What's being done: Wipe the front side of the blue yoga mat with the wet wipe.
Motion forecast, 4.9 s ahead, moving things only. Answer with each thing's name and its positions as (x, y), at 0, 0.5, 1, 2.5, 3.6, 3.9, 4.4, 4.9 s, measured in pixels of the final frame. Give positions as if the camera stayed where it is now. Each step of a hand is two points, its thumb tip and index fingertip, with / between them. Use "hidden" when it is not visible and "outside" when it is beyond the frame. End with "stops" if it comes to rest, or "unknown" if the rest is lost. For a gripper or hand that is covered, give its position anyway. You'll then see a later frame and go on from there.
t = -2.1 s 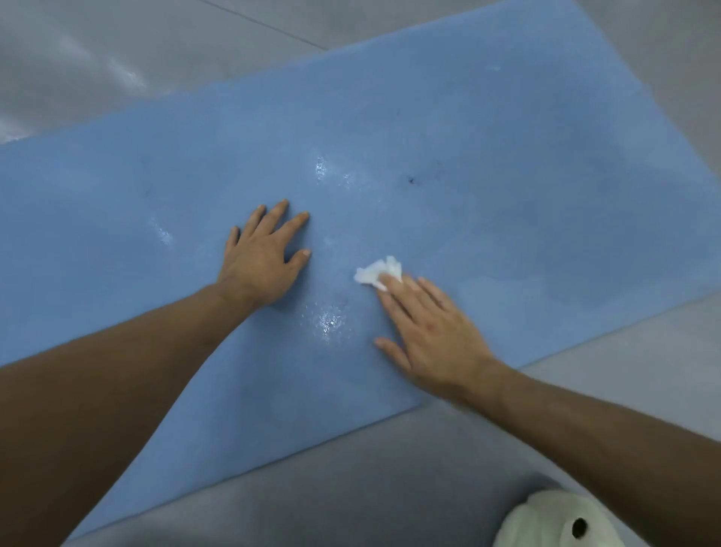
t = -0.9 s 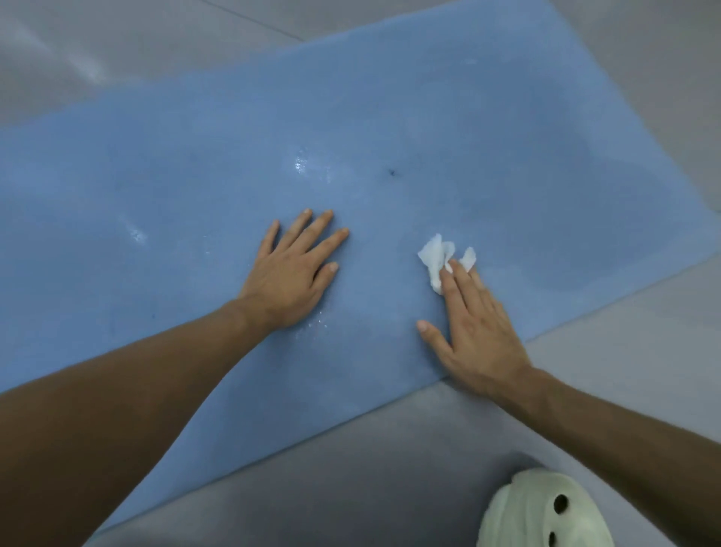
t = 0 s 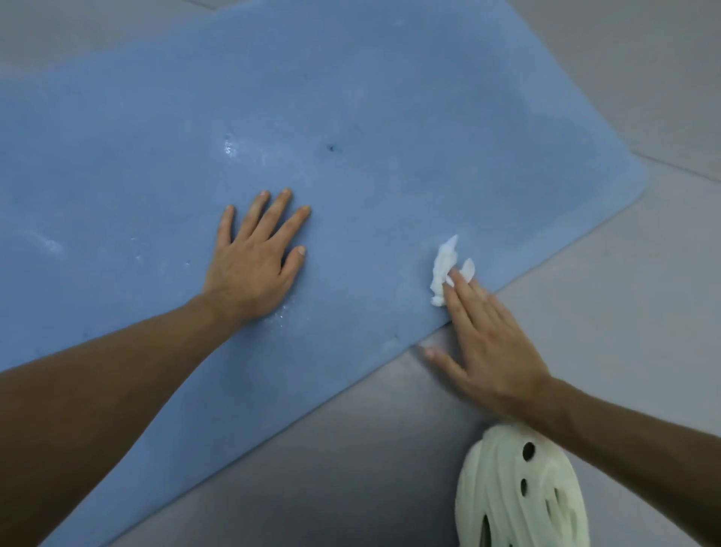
white wet wipe: (449, 271) (354, 369) (420, 232) (272, 108) (243, 127) (204, 246) (174, 244) (196, 355)
left hand: (297, 245)/(299, 206) (297, 245)/(298, 206) (279, 253)/(276, 210) (136, 280)/(111, 242) (68, 316)/(38, 284) (86, 314)/(39, 285) (97, 311)/(43, 285) (96, 309)/(53, 283)
right hand: (425, 342)/(449, 282) (379, 410)/(375, 340) (391, 299)/(418, 234) (264, 131)/(281, 104) (241, 147)/(246, 124) (225, 334)/(203, 291) (202, 301)/(176, 265) (244, 385)/(211, 339)

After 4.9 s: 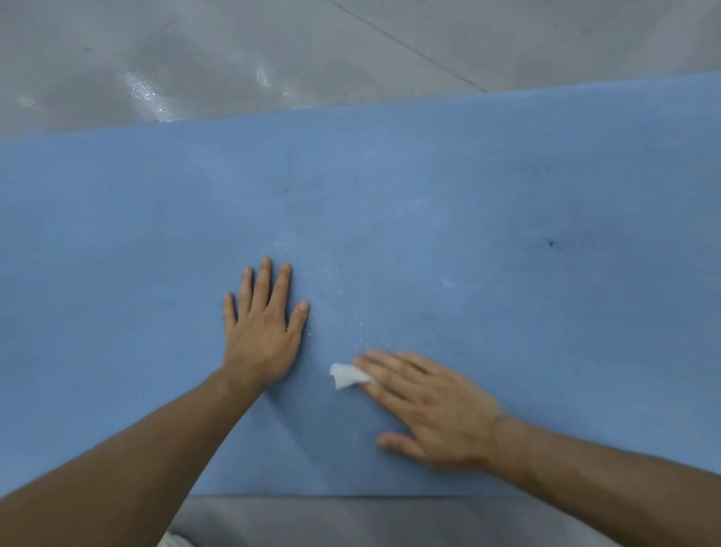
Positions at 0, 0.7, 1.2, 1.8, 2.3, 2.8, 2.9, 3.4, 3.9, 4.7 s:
white wet wipe: (350, 376) (405, 342) (647, 270) (478, 419) outside (630, 462) outside (626, 438) outside (678, 190)
left hand: (300, 299)/(281, 263) (337, 310)/(333, 270) (412, 317)/(412, 275) (509, 325)/(513, 286) (514, 320)/(524, 280) (523, 320)/(531, 276) (524, 320)/(531, 277) (524, 322)/(531, 279) (487, 262)/(482, 225) (455, 184)/(436, 150)
right hand: (379, 429)/(367, 367) (410, 414)/(408, 352) (627, 317)/(647, 282) (490, 500)/(494, 429) (691, 458)/outside (631, 534)/(645, 466) outside (604, 521)/(631, 444) (718, 337)/outside (647, 226)/(679, 197)

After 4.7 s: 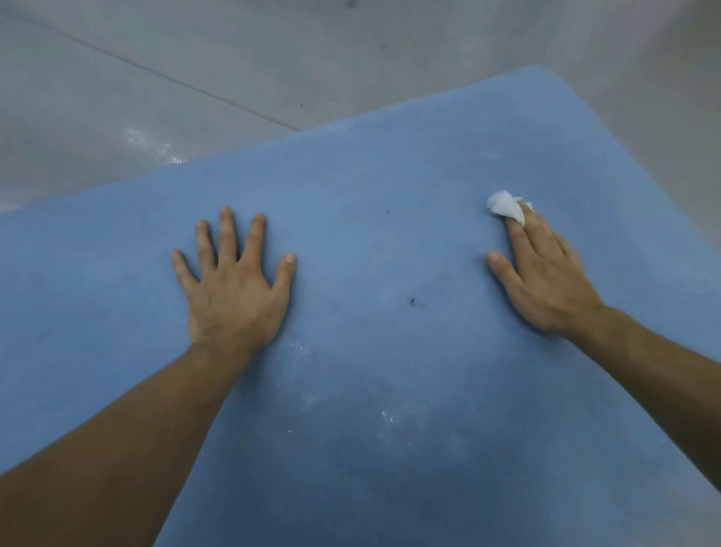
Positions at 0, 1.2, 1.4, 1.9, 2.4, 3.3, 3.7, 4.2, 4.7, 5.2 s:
white wet wipe: (508, 206) (338, 186) (332, 190) (379, 113) (410, 112) (316, 153) (166, 177) (275, 126) (279, 134) (219, 183)
left hand: (287, 256)/(253, 216) (275, 251)/(252, 211) (276, 251)/(253, 210) (277, 249)/(254, 210) (276, 251)/(252, 211) (171, 224)/(136, 187) (137, 213)/(104, 181) stops
right hand: (494, 253)/(512, 209) (344, 233)/(337, 191) (346, 233)/(336, 193) (361, 143)/(382, 115) (404, 137)/(416, 123) (314, 196)/(321, 156) (183, 213)/(173, 170) (267, 164)/(283, 131) (287, 167)/(292, 133) (233, 242)/(217, 188)

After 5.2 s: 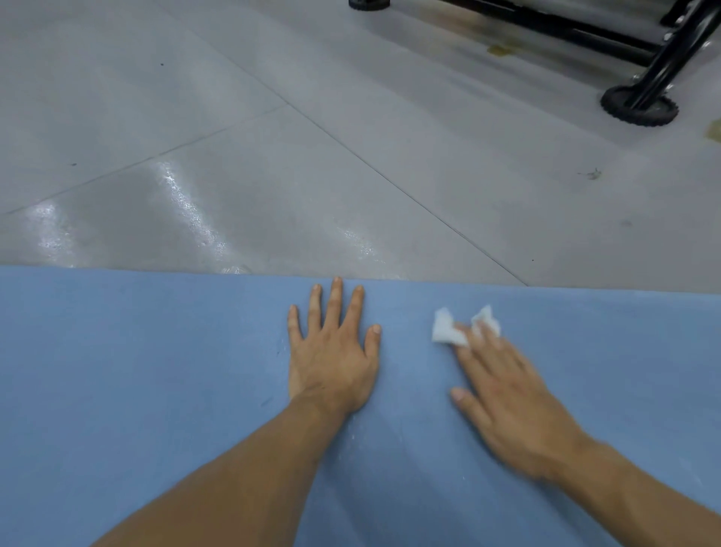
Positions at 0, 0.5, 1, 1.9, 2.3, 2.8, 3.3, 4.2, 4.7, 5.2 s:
white wet wipe: (460, 327) (489, 326) (446, 385) (414, 370) (453, 345) (462, 408) (529, 312) (532, 364) (533, 365) (559, 329)
right hand: (454, 390)/(452, 328) (493, 375)/(496, 325) (443, 471)/(437, 398) (423, 448)/(418, 379) (465, 405)/(458, 339) (475, 498)/(463, 416) (529, 366)/(531, 310) (545, 427)/(534, 361) (541, 436)/(529, 366) (566, 360)/(557, 309)

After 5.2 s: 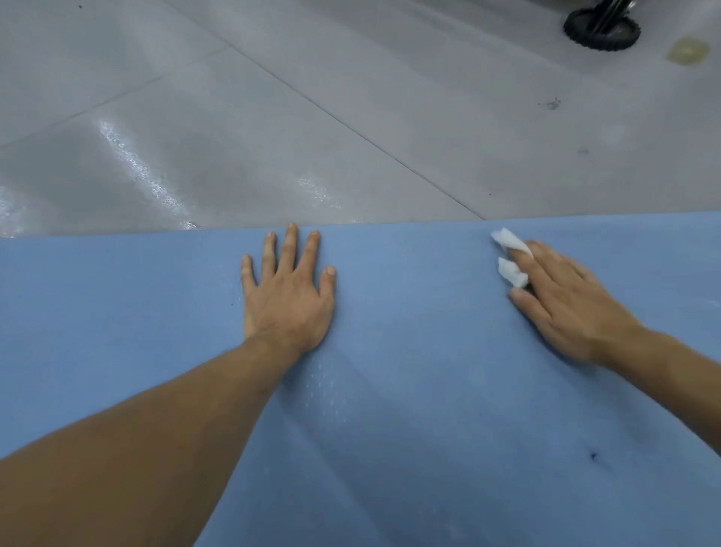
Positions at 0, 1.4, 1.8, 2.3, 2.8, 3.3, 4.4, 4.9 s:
white wet wipe: (511, 256) (275, 341) (295, 456) (304, 462) (292, 336) (226, 307) (221, 272) (302, 345)
left hand: (326, 266)/(308, 229) (224, 385)/(244, 325) (288, 429)/(306, 387) (260, 525)/(297, 482) (321, 399)/(301, 330) (236, 354)/(218, 304) (248, 319)/(221, 274) (301, 436)/(303, 360)
right hand: (518, 285)/(510, 238) (269, 415)/(283, 342) (335, 515)/(300, 491) (419, 493)/(432, 433) (419, 494)/(430, 426) (395, 451)/(404, 363) (393, 441)/(403, 362) (393, 442)/(404, 360)

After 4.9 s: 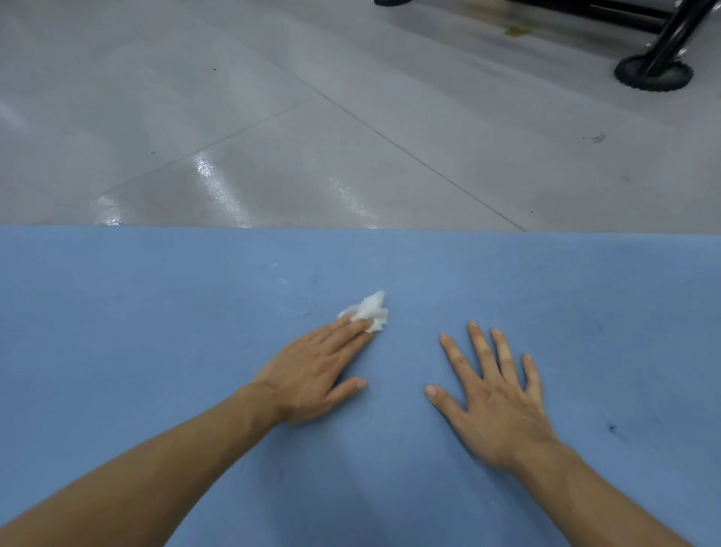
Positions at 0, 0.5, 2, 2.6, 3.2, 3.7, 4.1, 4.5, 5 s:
white wet wipe: (368, 311) (323, 280) (303, 364) (534, 480) (585, 493) (577, 522) (499, 499) (682, 405) (544, 431)
left hand: (364, 376)/(367, 325) (356, 339)/(336, 292) (326, 444)/(305, 384) outside/(516, 503) outside/(573, 524) outside/(562, 543) (449, 481)/(435, 405) (447, 481)/(434, 405) (444, 473)/(434, 406)
right hand: (435, 387)/(448, 332) (434, 386)/(447, 333) (502, 520)/(500, 448) outside/(595, 517) outside outside/(592, 535) outside/(480, 506) (635, 439)/(667, 402) (535, 504)/(540, 430)

